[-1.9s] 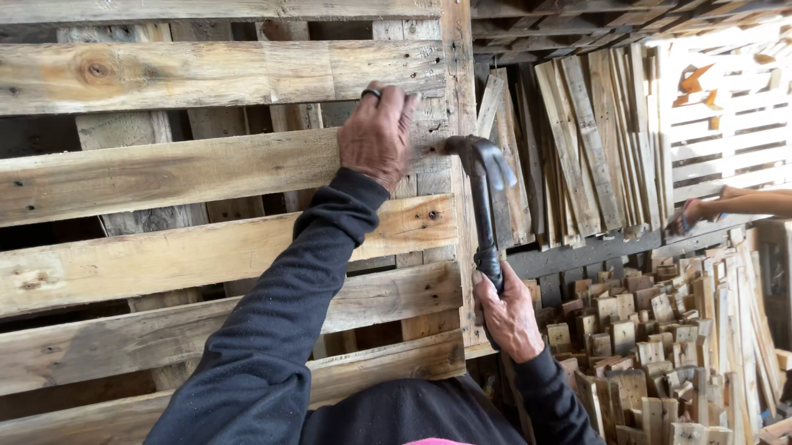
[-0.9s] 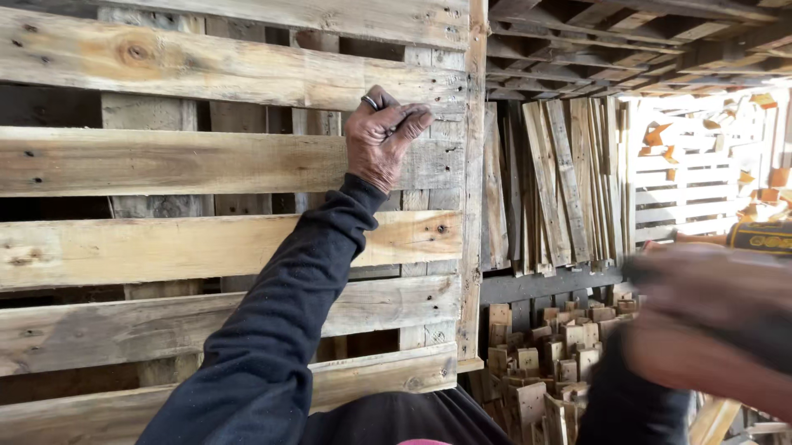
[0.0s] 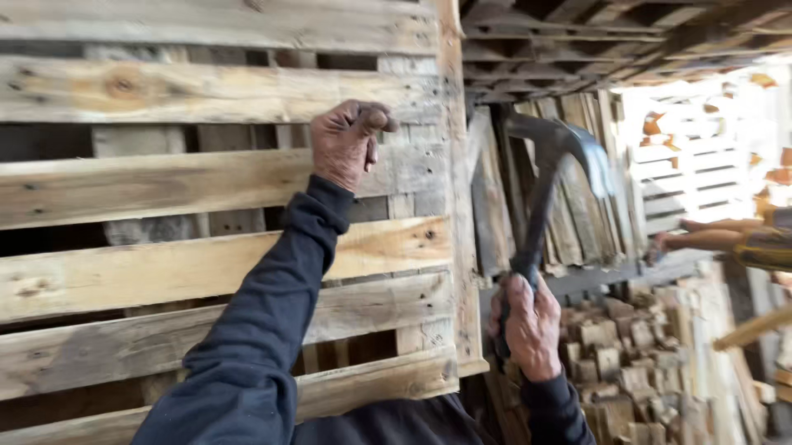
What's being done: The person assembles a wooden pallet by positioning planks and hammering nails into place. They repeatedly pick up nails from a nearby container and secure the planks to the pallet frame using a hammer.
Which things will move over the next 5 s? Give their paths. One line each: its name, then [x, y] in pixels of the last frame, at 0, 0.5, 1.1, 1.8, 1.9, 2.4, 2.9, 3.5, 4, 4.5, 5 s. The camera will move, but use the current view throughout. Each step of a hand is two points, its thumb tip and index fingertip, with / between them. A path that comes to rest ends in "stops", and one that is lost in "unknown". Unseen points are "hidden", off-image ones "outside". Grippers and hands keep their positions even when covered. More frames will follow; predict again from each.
claw hammer: [540, 204] [507, 253] [649, 272] [703, 349] [482, 232] [480, 239] [474, 229] [389, 392] [341, 403] [355, 406] [355, 406]
yellowish plank with dark knot: [173, 269] [173, 269] [173, 269] [173, 269] [173, 269] [173, 269] [173, 269] [173, 269] [188, 273] [189, 269] [205, 274]
left hand: [375, 103]/[386, 116] [428, 170]/[427, 160] [421, 151]/[427, 142] [388, 113]/[388, 125] [386, 110]/[386, 121] [376, 107]/[381, 123] [369, 95]/[378, 122] [328, 225]/[325, 228] [255, 311]/[236, 236] [242, 307]/[231, 230] [241, 306]/[230, 236]
right hand: [515, 280]/[501, 288] [485, 317]/[481, 316] [548, 344]/[528, 319] [606, 308]/[569, 295] [513, 293]/[496, 296] [522, 286]/[507, 276] [483, 287]/[479, 291] [435, 442]/[453, 406] [398, 430]/[410, 377] [434, 329]/[446, 304] [435, 262]/[440, 257]

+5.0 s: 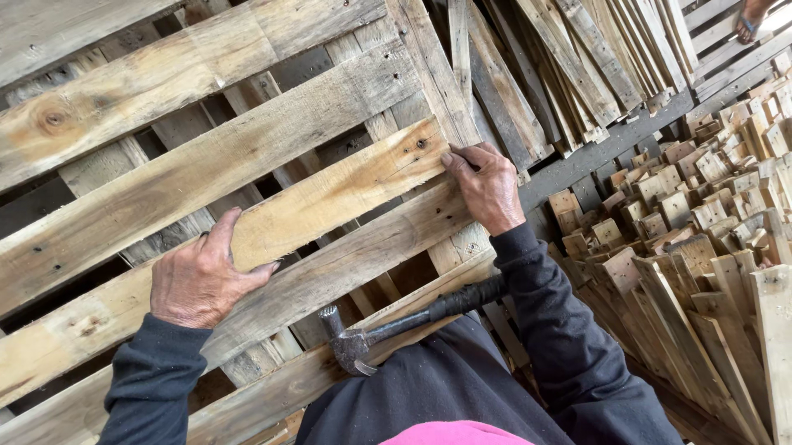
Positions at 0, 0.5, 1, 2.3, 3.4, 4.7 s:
claw hammer: [406, 324] [406, 324] [406, 324] [406, 324] [406, 324] [474, 223]
grey weathered plank: [235, 324] [243, 320] [246, 320] [257, 322] [252, 322] [249, 333]
left hand: [275, 271]/[234, 212] [279, 342]/[246, 283] [280, 338]/[249, 283] [308, 316]/[264, 260] [309, 321]/[267, 264] [334, 223]/[351, 209]
right hand: [446, 161]/[451, 154] [473, 216]/[478, 208] [474, 218]/[480, 215] [469, 217]/[478, 204] [462, 223]/[474, 204] [514, 286]/[518, 278]

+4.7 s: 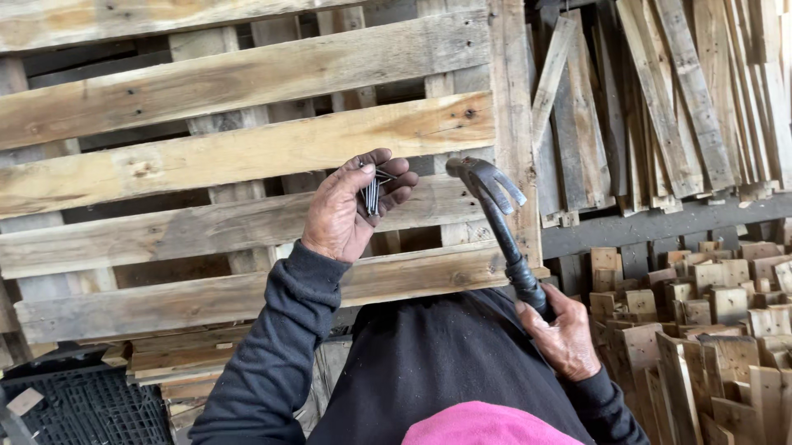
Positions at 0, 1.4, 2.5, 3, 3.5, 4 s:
claw hammer: [500, 230] [492, 287] [574, 268] [549, 249] [510, 263] [554, 297]
bunch of nails: [372, 193] [483, 176] [467, 124] [457, 117] [461, 120] [464, 123]
left hand: [363, 164]/[382, 158] [502, 183]/[493, 176] [472, 125]/[473, 125] [472, 112]/[472, 120] [474, 117]/[476, 95] [479, 113]/[470, 121]
right hand: [518, 306]/[526, 301] [461, 344]/[470, 346] [552, 346]/[538, 346] [585, 306]/[575, 322] [577, 314]/[559, 321] [576, 334]/[559, 331]

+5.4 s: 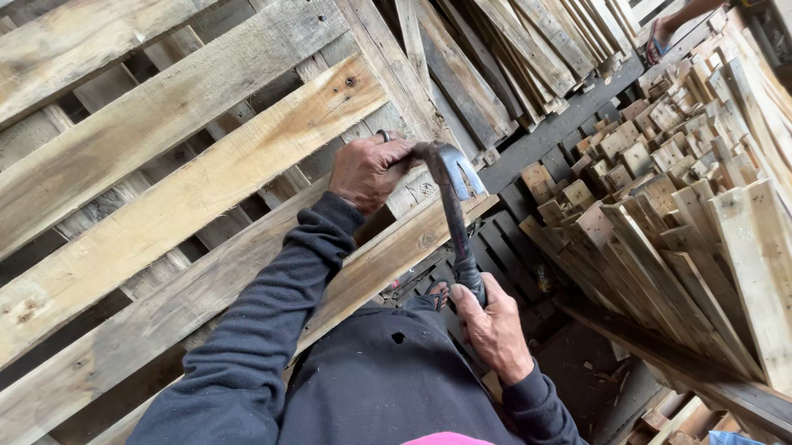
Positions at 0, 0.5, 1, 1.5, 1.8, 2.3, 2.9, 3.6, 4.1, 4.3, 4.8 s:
claw hammer: [455, 222] [503, 190] [491, 187] [477, 219] [459, 245] [372, 234] [373, 231] [372, 229] [421, 205] [453, 163] [489, 149]
bunch of nails: [401, 151] [370, 113] [354, 111] [352, 119] [313, 124] hidden hidden [265, 131] [320, 75] [349, 84] [367, 92]
yellowish plank with dark knot: [186, 200] [186, 200] [186, 200] [186, 200] [186, 200] [186, 200] [163, 222] [154, 221] stops
left hand: [420, 162]/[421, 149] [383, 108]/[379, 110] [368, 102]/[365, 97] [364, 105]/[362, 118] [325, 108]/[330, 117] [269, 102]/[255, 109] [268, 107]/[252, 106] [239, 84]/[266, 94] [345, 70]/[344, 71] [370, 83]/[366, 77] [380, 93]/[379, 80]
right hand: [458, 293]/[463, 300] [512, 268]/[508, 279] [499, 256]/[494, 264] [472, 278]/[470, 292] [454, 300]/[456, 307] [440, 239]/[435, 204] [381, 104]/[382, 96] [416, 217]/[408, 172] [459, 244]/[464, 238] [459, 222]/[457, 227] [471, 214]/[464, 213]

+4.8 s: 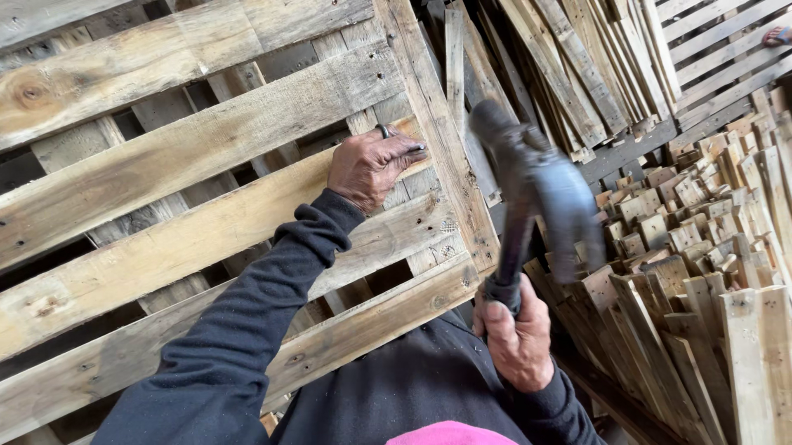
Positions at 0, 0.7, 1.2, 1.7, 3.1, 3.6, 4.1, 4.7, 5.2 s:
claw hammer: [516, 229] [583, 232] [644, 235] [519, 180] [465, 181] [469, 199] [537, 164] [750, 210] outside
bunch of nails: [408, 152] [340, 106] [338, 116] [331, 110] [378, 172] [341, 122] [393, 118] [325, 102] [323, 102]
left hand: [421, 157]/[422, 143] [339, 100]/[350, 95] [344, 96]/[342, 104] [340, 91]/[350, 99] [360, 146]/[367, 144] [363, 117]/[367, 113] [401, 124]/[403, 109] [345, 87]/[351, 85] [330, 80]/[338, 87]
right hand: [489, 299]/[481, 290] [731, 358]/[674, 325] [581, 289]/[570, 294] [517, 251]/[512, 265] [487, 232]/[488, 239] [492, 251]/[501, 258] [529, 239]/[516, 233] [642, 214]/[595, 206] [732, 173]/[663, 173]

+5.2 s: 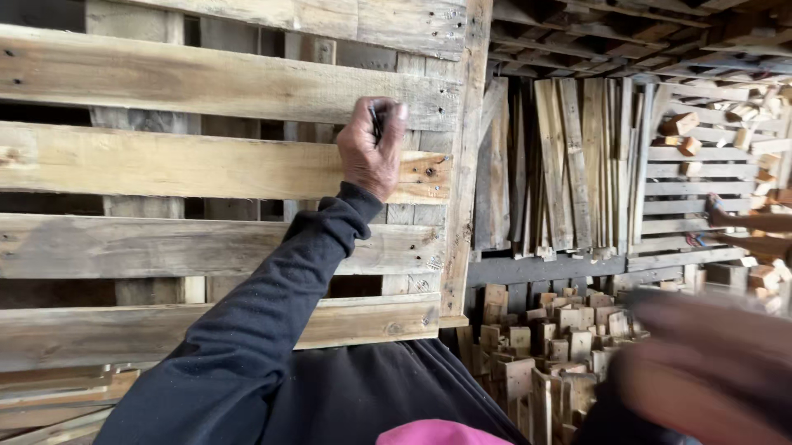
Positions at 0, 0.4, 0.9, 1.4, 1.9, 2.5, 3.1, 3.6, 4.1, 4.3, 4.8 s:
claw hammer: [742, 371] [763, 351] [718, 299] [507, 220] [453, 189] [249, 105] [79, 33] outside outside outside outside
bunch of nails: [376, 120] [367, 113] [374, 111] [379, 105] [314, 223] outside outside outside outside outside outside
left hand: [393, 106]/[394, 114] [379, 100]/[385, 121] [383, 99]/[386, 113] [385, 94]/[394, 90] [308, 199]/[318, 200] outside outside outside outside outside outside
right hand: [689, 341]/[638, 318] [737, 339]/[688, 316] [665, 319]/[631, 309] [496, 280]/[484, 279] [453, 250]/[441, 259] [249, 196]/[267, 199] [54, 133]/[97, 141] outside outside outside/[6, 86] outside

